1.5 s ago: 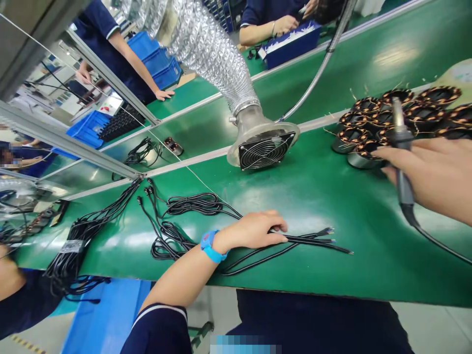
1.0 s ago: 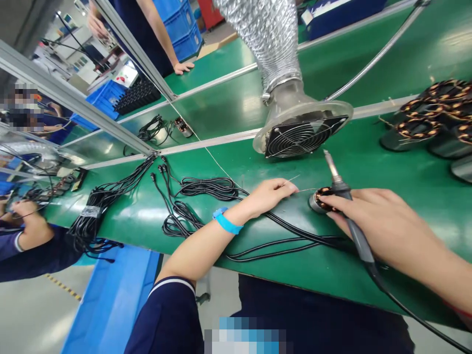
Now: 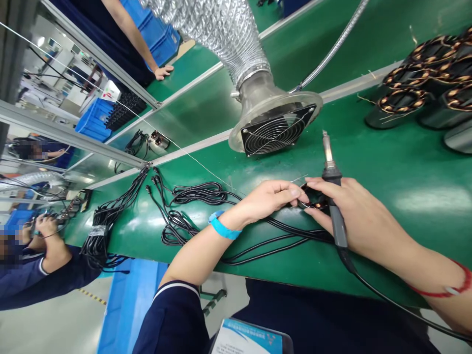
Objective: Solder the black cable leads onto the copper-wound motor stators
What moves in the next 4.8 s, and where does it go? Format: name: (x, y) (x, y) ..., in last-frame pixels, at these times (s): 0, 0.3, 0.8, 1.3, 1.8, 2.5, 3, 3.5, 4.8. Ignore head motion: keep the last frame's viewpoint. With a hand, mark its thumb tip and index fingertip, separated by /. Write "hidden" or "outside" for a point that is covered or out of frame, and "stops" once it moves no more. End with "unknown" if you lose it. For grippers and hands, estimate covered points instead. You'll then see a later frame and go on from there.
soldering iron: (334, 197) (337, 196) (373, 183) (429, 205) (377, 205) (383, 199) (371, 211) (369, 208) (336, 195)
copper-wound motor stator: (314, 198) (314, 196) (324, 185) (324, 185) (324, 185) (324, 185) (324, 185) (324, 185) (318, 184)
thin silver solder wire: (188, 154) (190, 158) (200, 149) (200, 149) (200, 149) (190, 165) (189, 164) (191, 164) (187, 164)
left hand: (303, 190)/(302, 202) (307, 207)/(298, 210) (307, 235)/(302, 233) (312, 220)/(294, 215) (322, 210)/(307, 229) (297, 188)/(290, 193) (295, 185)/(288, 193) (296, 185)/(287, 193) (295, 185)/(288, 189)
right hand: (307, 205)/(303, 184) (310, 203)/(308, 182) (341, 191)/(340, 162) (359, 204)/(378, 173) (331, 211)/(339, 180) (364, 201)/(357, 182) (365, 211)/(355, 202) (365, 211)/(355, 198) (309, 191)/(307, 169)

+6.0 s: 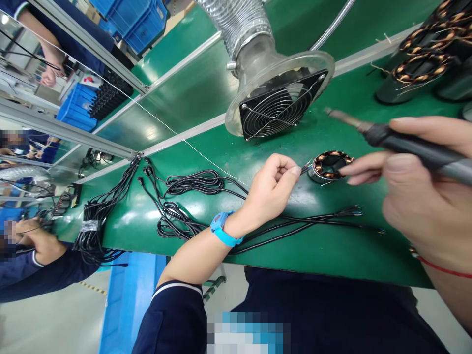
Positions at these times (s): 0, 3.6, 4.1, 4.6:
soldering iron: (406, 146) hidden (374, 167) (371, 173)
thin silver solder wire: (179, 138) (187, 148) (186, 145) (194, 133)
left hand: (301, 167)/(295, 173) (307, 175)/(303, 180) (310, 177)/(306, 181) (321, 181)/(321, 180)

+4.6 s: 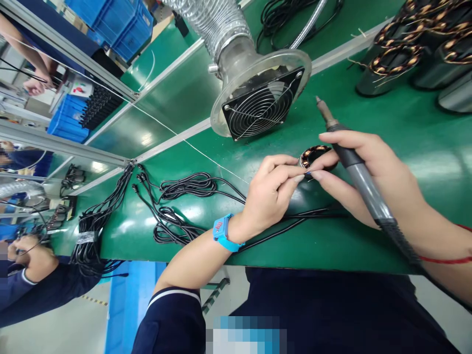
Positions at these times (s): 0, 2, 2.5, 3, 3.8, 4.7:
soldering iron: (353, 165) (383, 210) (386, 205) (378, 163) (334, 169) (333, 168)
copper-wound motor stator: (317, 159) (319, 162) (319, 162) (317, 162) (314, 176) (311, 176)
thin silver solder wire: (179, 137) (184, 147) (185, 148) (182, 147) (160, 156) (163, 142)
left hand: (306, 176)/(308, 175) (303, 181)/(299, 186) (302, 180)/(298, 185) (301, 179)/(297, 183) (288, 168)/(279, 176) (299, 175)/(300, 186)
right hand: (313, 172)/(318, 137) (380, 224)/(371, 209) (373, 215)/(369, 203) (340, 174)/(323, 142) (305, 179)/(302, 152) (305, 170)/(301, 151)

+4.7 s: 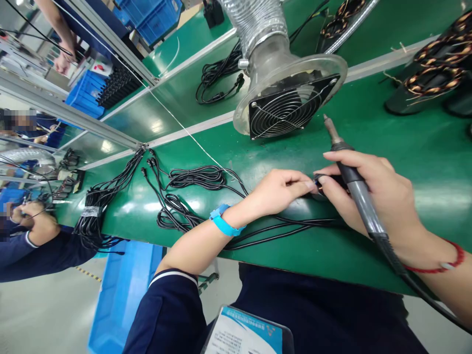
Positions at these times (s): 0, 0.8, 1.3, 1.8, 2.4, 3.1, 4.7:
soldering iron: (353, 179) (436, 102) (350, 195) (355, 181) (361, 174) (448, 172) (392, 190)
copper-wound motor stator: (325, 185) (245, 150) stops
copper-wound motor stator: (417, 91) (410, 98) (314, 191) (327, 188) (330, 184) (342, 176) (342, 176)
left hand: (314, 182)/(313, 192) (298, 176)/(306, 192) (296, 177)/(290, 193) (322, 181)/(310, 189) (326, 192)/(305, 196) (320, 218)/(312, 219) (341, 199)/(318, 188)
right hand: (322, 178)/(323, 158) (411, 111)/(407, 97) (327, 212)/(317, 188) (321, 201)/(318, 174) (322, 198)/(326, 169) (388, 180)/(399, 140) (336, 201)/(350, 167)

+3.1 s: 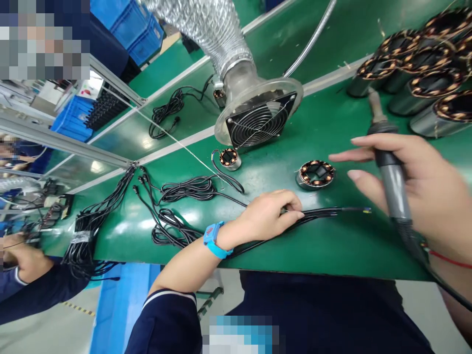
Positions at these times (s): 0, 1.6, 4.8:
soldering iron: (389, 165) (345, 185) (345, 181)
copper-wound motor stator: (316, 176) (316, 176) (301, 174)
thin silver solder wire: (181, 144) (181, 144) (175, 155)
left hand: (302, 216)/(296, 217) (309, 197)/(294, 188) (283, 182)/(279, 188)
right hand: (348, 176)/(350, 141) (307, 199)/(312, 169) (311, 183)/(306, 156)

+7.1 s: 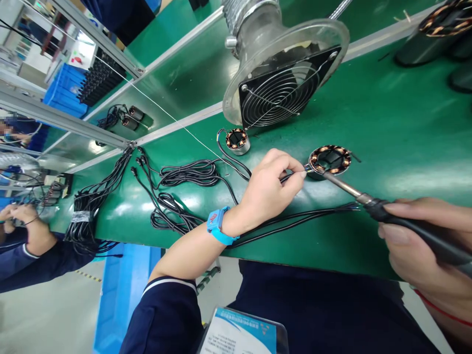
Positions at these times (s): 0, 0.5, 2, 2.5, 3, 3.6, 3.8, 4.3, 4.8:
soldering iron: (395, 218) (385, 219) (372, 174) (395, 215) (393, 202) (379, 175) (383, 180) (364, 179) (379, 183)
thin silver solder wire: (177, 123) (179, 125) (179, 128) (179, 128) (179, 128) (179, 128) (179, 128) (179, 128) (187, 108)
left hand: (300, 173)/(302, 177) (301, 171)/(300, 178) (301, 172)/(301, 177) (299, 175)/(299, 183) (300, 174)/(301, 180) (300, 172)/(300, 178) (299, 173)/(301, 179) (316, 176)/(306, 182) (320, 185)/(323, 181)
right hand: (368, 218)/(369, 203) (364, 225)/(361, 214) (329, 178)/(333, 143) (382, 227)/(370, 217) (366, 212)/(370, 201) (332, 181)/(345, 137) (329, 185)/(349, 141) (325, 180)/(333, 150) (329, 182)/(347, 146)

